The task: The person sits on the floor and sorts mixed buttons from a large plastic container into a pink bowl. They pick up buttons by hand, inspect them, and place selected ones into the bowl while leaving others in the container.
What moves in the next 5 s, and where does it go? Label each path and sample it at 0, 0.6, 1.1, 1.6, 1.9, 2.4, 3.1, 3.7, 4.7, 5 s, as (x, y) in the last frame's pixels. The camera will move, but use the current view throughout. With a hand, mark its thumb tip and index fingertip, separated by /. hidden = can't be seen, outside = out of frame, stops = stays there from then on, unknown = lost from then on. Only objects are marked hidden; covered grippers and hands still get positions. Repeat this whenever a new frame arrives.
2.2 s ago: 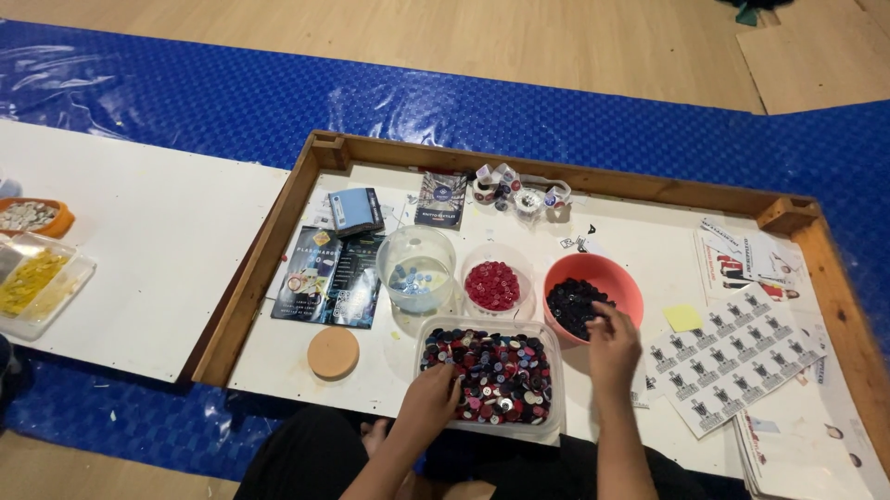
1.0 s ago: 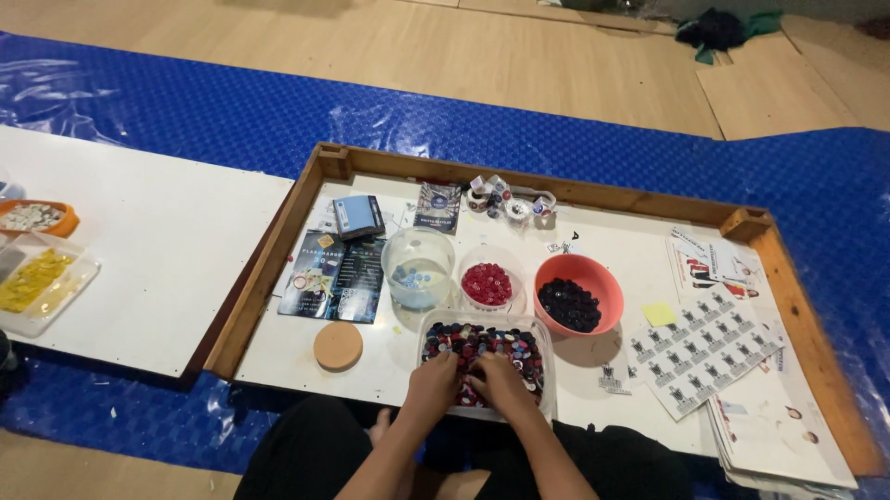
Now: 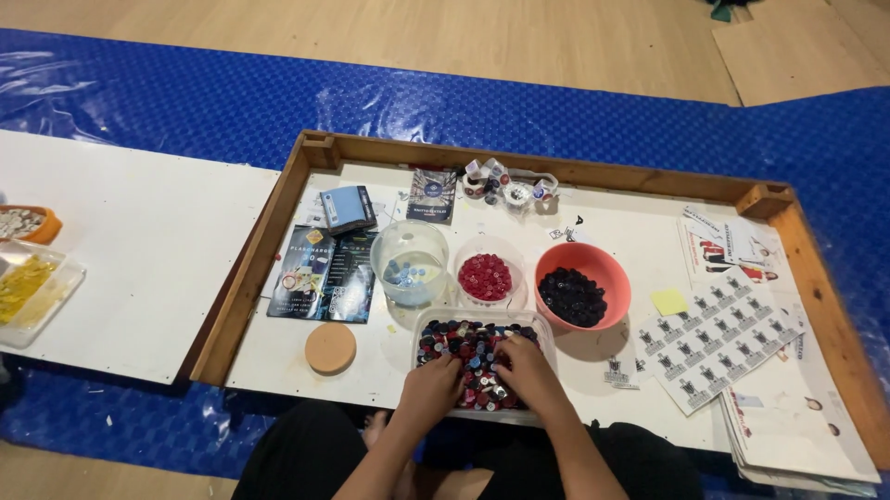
black button: hidden hidden hidden (474, 344) (484, 348) (536, 320) hidden hidden hidden hidden
left hand: (464, 378)/(456, 375) (467, 377)/(456, 377) (469, 355)/(470, 354) (475, 350)/(472, 349) (480, 347)/(480, 341) (465, 374)/(462, 356) (433, 366)/(435, 362) (455, 369)/(462, 361) (468, 382)/(450, 349) (484, 393)/(487, 369)
right hand: (495, 368)/(495, 356) (497, 359)/(504, 359) (494, 373)/(501, 368) (482, 363)/(489, 352) (487, 357)/(487, 346) (535, 328)/(532, 318) (472, 352)/(474, 347) (550, 320)/(551, 300) (550, 320)/(551, 305) (505, 336)/(501, 326)

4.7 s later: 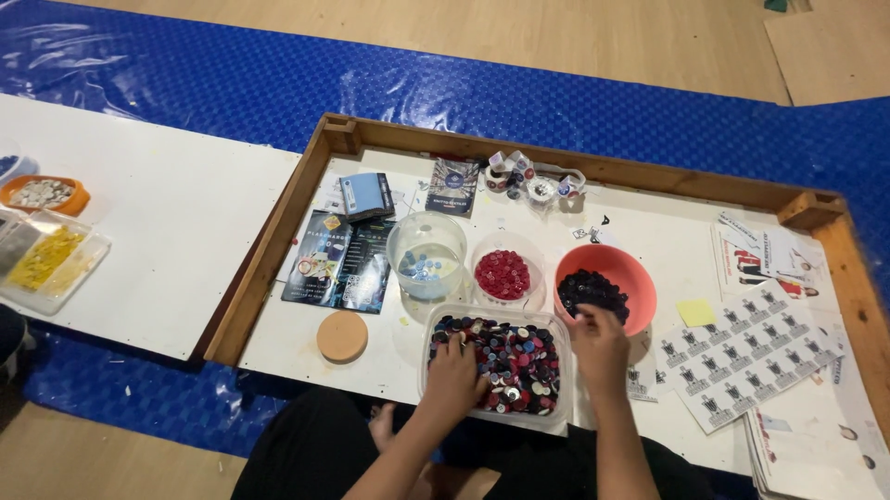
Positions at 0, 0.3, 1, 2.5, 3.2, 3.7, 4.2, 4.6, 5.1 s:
left hand: (488, 379)/(471, 345) (505, 393)/(509, 368) (436, 368)/(442, 344) (466, 368)/(467, 351) (457, 358)/(457, 352) (454, 358)/(459, 344) (457, 366)/(461, 357) (474, 365)/(469, 361) (483, 379)/(480, 341)
right hand: (578, 323)/(580, 307) (530, 336)/(526, 325) (497, 357)/(507, 358) (517, 338)/(519, 337) (488, 374)/(489, 370) (590, 323)/(594, 310) (494, 351)/(492, 348) (485, 350)/(483, 342) (481, 370)/(475, 366)

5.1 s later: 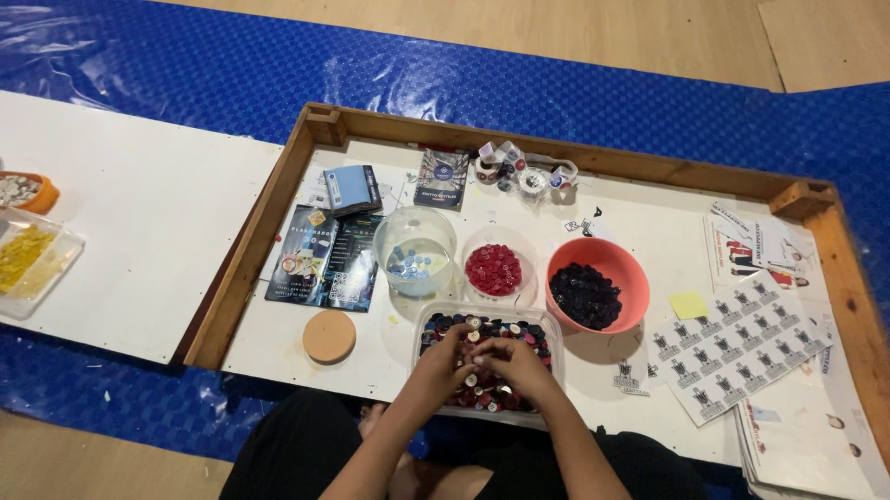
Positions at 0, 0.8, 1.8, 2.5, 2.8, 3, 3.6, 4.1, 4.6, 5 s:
black button: (471, 356) (561, 305) hidden hidden hidden hidden hidden hidden hidden hidden
left hand: (477, 370)/(474, 332) (456, 348)/(457, 347) (453, 351)/(454, 343) (474, 387)/(473, 353) (454, 363)/(458, 349) (472, 395)/(465, 353) (449, 362)/(455, 351) (444, 355)/(444, 346) (435, 380)/(443, 374) (457, 367)/(460, 359)
right hand: (475, 361)/(469, 357) (560, 316)/(558, 305) (492, 363)/(490, 354) (559, 323)/(555, 311) (483, 394)/(485, 347) (489, 361)/(494, 339) (469, 394)/(469, 379) (455, 386)/(456, 383) (575, 317)/(579, 305) (504, 397)/(502, 383)

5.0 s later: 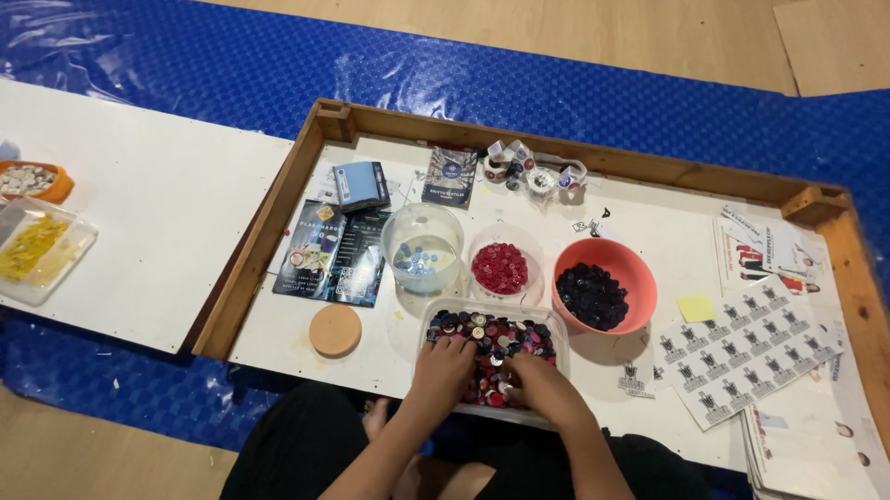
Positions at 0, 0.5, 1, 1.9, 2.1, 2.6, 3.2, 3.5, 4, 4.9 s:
black button: hidden hidden hidden (521, 349) (521, 348) (559, 318) hidden hidden hidden hidden
black button: hidden hidden hidden hidden hidden hidden (492, 346) (530, 334) hidden hidden
left hand: (464, 366)/(467, 358) (484, 390)/(490, 377) (476, 383)/(483, 375) (459, 361)/(460, 351) (473, 375)/(475, 372) (482, 378)/(483, 374) (495, 359)/(494, 349) (500, 360)/(492, 341) (468, 348)/(463, 333) (418, 341)/(418, 334)
right hand: (511, 397)/(509, 383) (586, 317)/(589, 310) (495, 395)/(495, 383) (521, 367)/(514, 349) (524, 360)/(516, 347) (560, 329)/(556, 320) (495, 351)/(493, 340) (526, 335)/(526, 332) (609, 317)/(607, 301) (485, 359)/(477, 350)

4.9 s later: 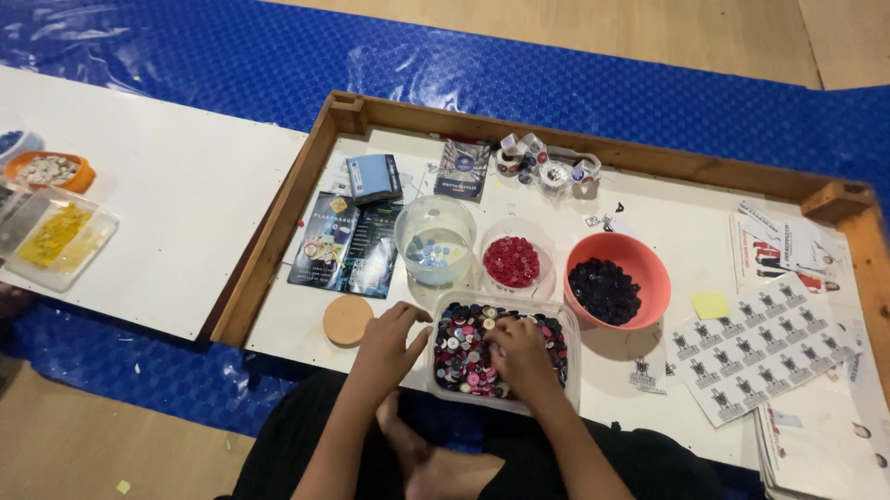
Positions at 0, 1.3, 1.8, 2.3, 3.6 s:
black button: hidden (504, 327) (607, 293) hidden hidden
left hand: (429, 329)/(429, 323) (475, 346)/(474, 340) (418, 356)/(430, 337) (425, 357)/(434, 346) (448, 344)/(448, 343)
right hand: (495, 350)/(488, 340) (501, 337)/(501, 321) (609, 300)/(608, 290) (513, 320)/(513, 303) (524, 318)/(518, 308)

